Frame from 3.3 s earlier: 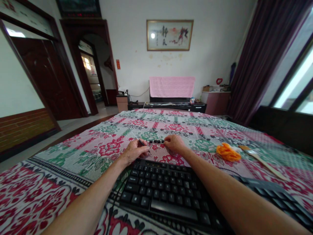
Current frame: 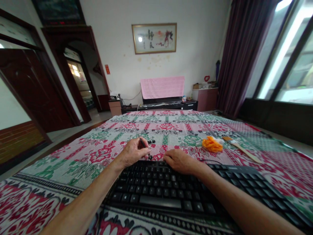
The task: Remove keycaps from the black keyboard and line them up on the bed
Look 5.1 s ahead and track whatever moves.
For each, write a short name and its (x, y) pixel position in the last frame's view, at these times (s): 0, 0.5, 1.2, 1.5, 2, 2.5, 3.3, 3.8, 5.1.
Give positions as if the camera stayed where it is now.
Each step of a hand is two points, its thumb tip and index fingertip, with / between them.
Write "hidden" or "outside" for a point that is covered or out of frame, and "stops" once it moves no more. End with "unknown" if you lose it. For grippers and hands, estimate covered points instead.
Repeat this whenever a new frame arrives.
small dark screwdriver: (143, 144) (148, 145) (147, 144) (139, 143) (137, 142) (138, 142) (138, 141) (151, 148) (154, 152)
black keycap: (150, 157) (155, 158) (158, 158) (161, 155) (159, 141) stops
left hand: (151, 150)/(148, 147) (155, 153)/(153, 149) (155, 151)/(152, 147) (147, 147)/(144, 146) (146, 146)/(143, 144) (146, 146)/(143, 144) (147, 146)/(144, 144) (158, 156)/(157, 151) (160, 157)/(161, 155)
right hand: (165, 157)/(167, 164) (160, 158)/(157, 159) (163, 159)/(161, 160) (166, 155)/(164, 156) (162, 141)/(160, 142) (161, 141)/(159, 143) (163, 142)/(162, 144) (171, 155)/(173, 163) (171, 156)/(173, 163)

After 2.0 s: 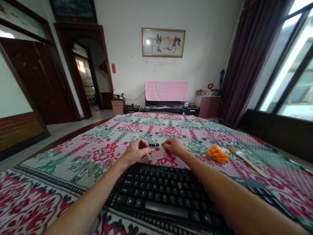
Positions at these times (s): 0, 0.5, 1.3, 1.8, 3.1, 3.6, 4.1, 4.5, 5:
small dark screwdriver: (143, 144) (144, 144) (145, 144) (158, 152) (160, 156) (160, 150) (162, 152) (152, 146) (150, 144)
black keycap: hidden hidden hidden hidden (164, 168) (167, 165) (168, 165) (170, 164) (166, 146)
left hand: (152, 149)/(148, 147) (152, 149)/(149, 147) (154, 149)/(150, 147) (165, 161)/(163, 156) (166, 162)/(167, 160) (166, 158)/(165, 156) (167, 160)/(166, 157) (161, 153)/(157, 149) (158, 150)/(154, 147)
right hand: (166, 145)/(164, 146) (165, 145)/(163, 146) (167, 146)/(166, 148) (177, 161)/(178, 169) (177, 162)/(177, 169) (177, 160)/(171, 163) (172, 167)/(166, 165) (174, 165)/(172, 166) (169, 146)/(167, 147)

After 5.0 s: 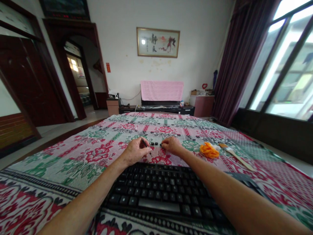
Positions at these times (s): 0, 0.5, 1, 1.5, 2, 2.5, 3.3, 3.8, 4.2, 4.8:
small dark screwdriver: (144, 144) (144, 143) (144, 144) (157, 151) (158, 154) (160, 155) (154, 152) (153, 150) (153, 149) (147, 144)
black keycap: hidden hidden hidden hidden hidden hidden (160, 166) (159, 162) (160, 161) (166, 145)
left hand: (152, 149)/(149, 147) (151, 150)/(149, 147) (152, 150)/(149, 147) (164, 160)/(162, 155) (165, 163)/(164, 159) (166, 162)/(166, 160) (161, 158)/(159, 155) (159, 156)/(159, 153) (160, 155)/(158, 152) (154, 149)/(152, 147)
right hand: (164, 145)/(161, 146) (163, 144)/(161, 144) (164, 145)/(163, 145) (175, 157)/(174, 161) (176, 158)/(173, 162) (177, 167)/(179, 172) (167, 163)/(169, 170) (165, 165)/(160, 164) (165, 162)/(163, 166) (167, 145)/(167, 147)

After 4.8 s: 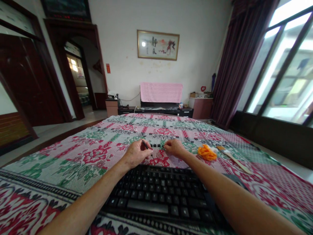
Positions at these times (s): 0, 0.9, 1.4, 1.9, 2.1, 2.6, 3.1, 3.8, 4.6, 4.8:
small dark screwdriver: (145, 145) (150, 148) (155, 154) (159, 157) (159, 156) (160, 158) (155, 154) (156, 155) (157, 154) (160, 157)
left hand: (153, 150)/(150, 148) (157, 155)/(155, 152) (161, 163)/(161, 158) (164, 164)/(165, 163) (164, 163)/(164, 161) (166, 164)/(166, 163) (164, 160)/(161, 157) (162, 163)/(162, 160) (163, 161)/(162, 159) (164, 162)/(164, 161)
right hand: (166, 146)/(165, 148) (171, 147)/(168, 149) (176, 158)/(173, 162) (176, 159)/(172, 162) stops

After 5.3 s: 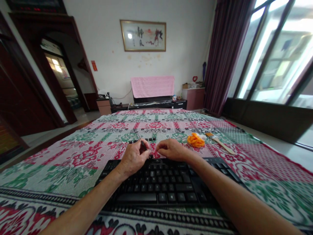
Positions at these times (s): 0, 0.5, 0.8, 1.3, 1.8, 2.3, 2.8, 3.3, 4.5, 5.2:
small dark screwdriver: (144, 146) (144, 145) (141, 144) (137, 141) (137, 141) (138, 142) (144, 145) (149, 148) (152, 147) (148, 144)
black keycap: (151, 157) (152, 156) (156, 154) (158, 139) stops
left hand: (150, 151)/(149, 150) (149, 151)/(149, 149) (149, 148)/(147, 146) (144, 145)/(143, 143) (144, 146)/(143, 144) (145, 146)/(144, 145) (152, 151)/(150, 148) (156, 154)/(155, 151) (159, 154)/(157, 151) (156, 150)/(153, 148)
right hand: (161, 151)/(157, 153) (157, 157)/(153, 157) (160, 153)/(157, 153) (161, 139)/(160, 140) (161, 139)/(160, 140) (163, 139)/(161, 140) (172, 145)/(172, 150) (176, 149)/(173, 152) (175, 150)/(171, 151) (168, 152)/(164, 155)

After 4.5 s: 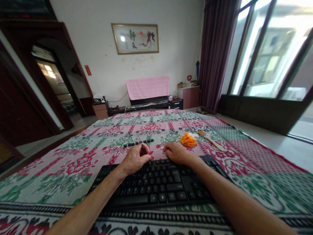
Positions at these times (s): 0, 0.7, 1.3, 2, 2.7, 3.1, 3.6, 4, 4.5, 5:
small dark screwdriver: (144, 150) (140, 148) (143, 147) (134, 142) (135, 142) (148, 149) (152, 152) (153, 149) (148, 145) (149, 146)
black keycap: (149, 163) (147, 159) (150, 158) (156, 139) stops
left hand: (151, 156)/(149, 154) (147, 152)/(145, 151) (150, 154)/(148, 151) (142, 146)/(140, 145) (143, 148)/(141, 145) (154, 156)/(154, 154) (158, 159)/(158, 157) (158, 155)/(158, 154) (156, 151)/(154, 149) (157, 151)/(155, 149)
right hand: (168, 151)/(164, 153) (159, 154)/(156, 157) (155, 160)/(153, 160) (159, 139)/(158, 140) (159, 140)/(159, 139) (169, 150)/(167, 154) (170, 150)/(167, 154) (170, 151)/(168, 155) (165, 152)/(161, 154) (161, 158)/(157, 158)

